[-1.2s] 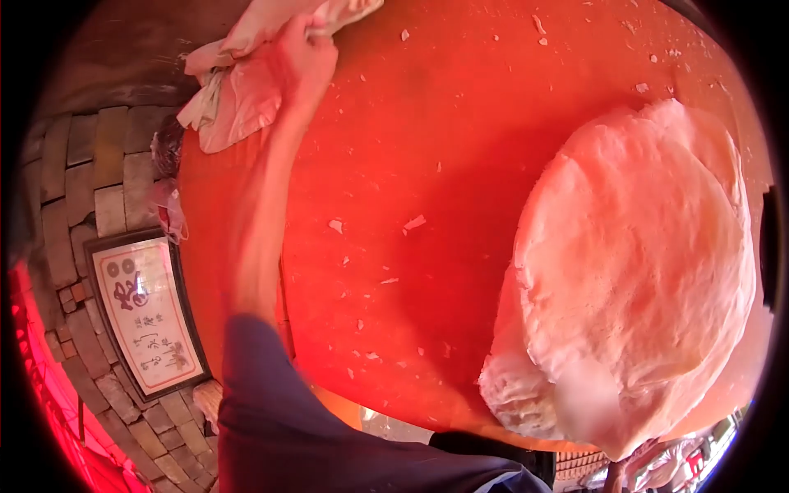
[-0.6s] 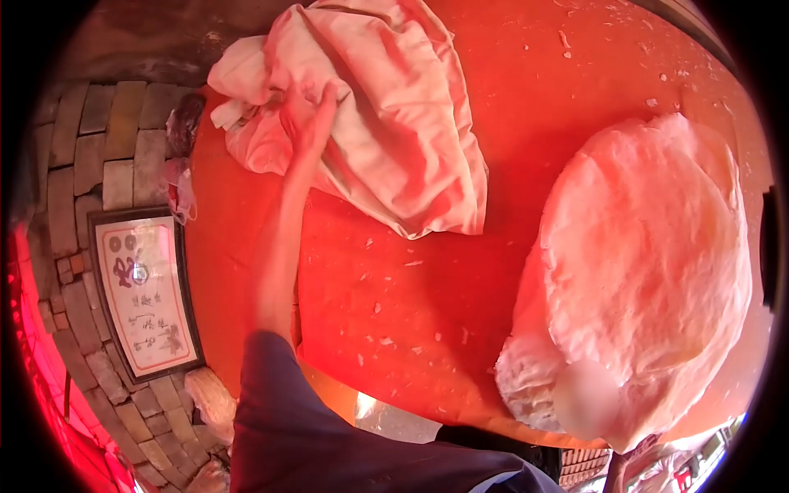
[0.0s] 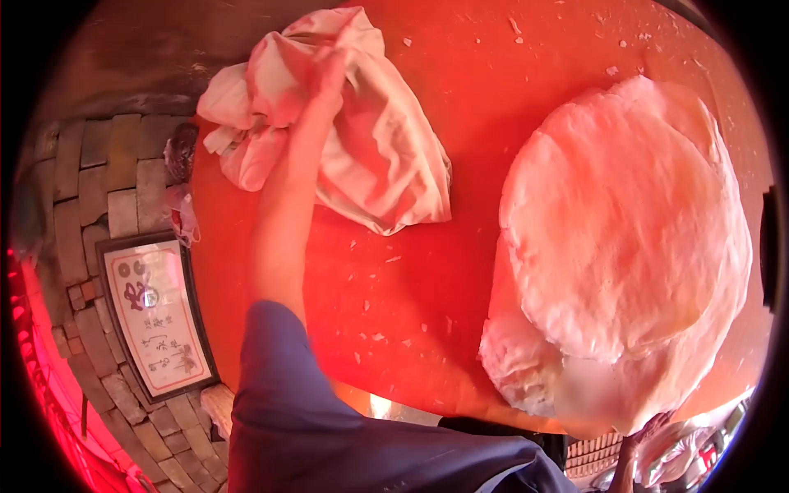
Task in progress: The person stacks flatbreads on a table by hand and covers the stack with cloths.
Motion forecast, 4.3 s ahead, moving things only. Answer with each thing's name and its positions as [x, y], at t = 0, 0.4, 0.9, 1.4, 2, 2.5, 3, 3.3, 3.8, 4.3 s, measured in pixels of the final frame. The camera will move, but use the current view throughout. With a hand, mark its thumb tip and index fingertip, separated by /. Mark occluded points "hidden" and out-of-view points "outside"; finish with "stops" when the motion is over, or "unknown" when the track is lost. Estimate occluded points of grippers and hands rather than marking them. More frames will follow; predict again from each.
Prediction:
cream-colored cloth: [348, 123] [335, 324] [386, 312] [388, 316] [375, 313] [369, 345] [488, 458] [615, 340] [650, 340] [622, 303]
left hand: [338, 52]/[337, 47] [424, 454]/[431, 442] [475, 311]/[451, 293] [336, 290]/[345, 278] [343, 406]/[344, 397] [323, 408]/[324, 401] outside [575, 478]/[585, 466] [627, 419]/[635, 403] [569, 435]/[589, 416]

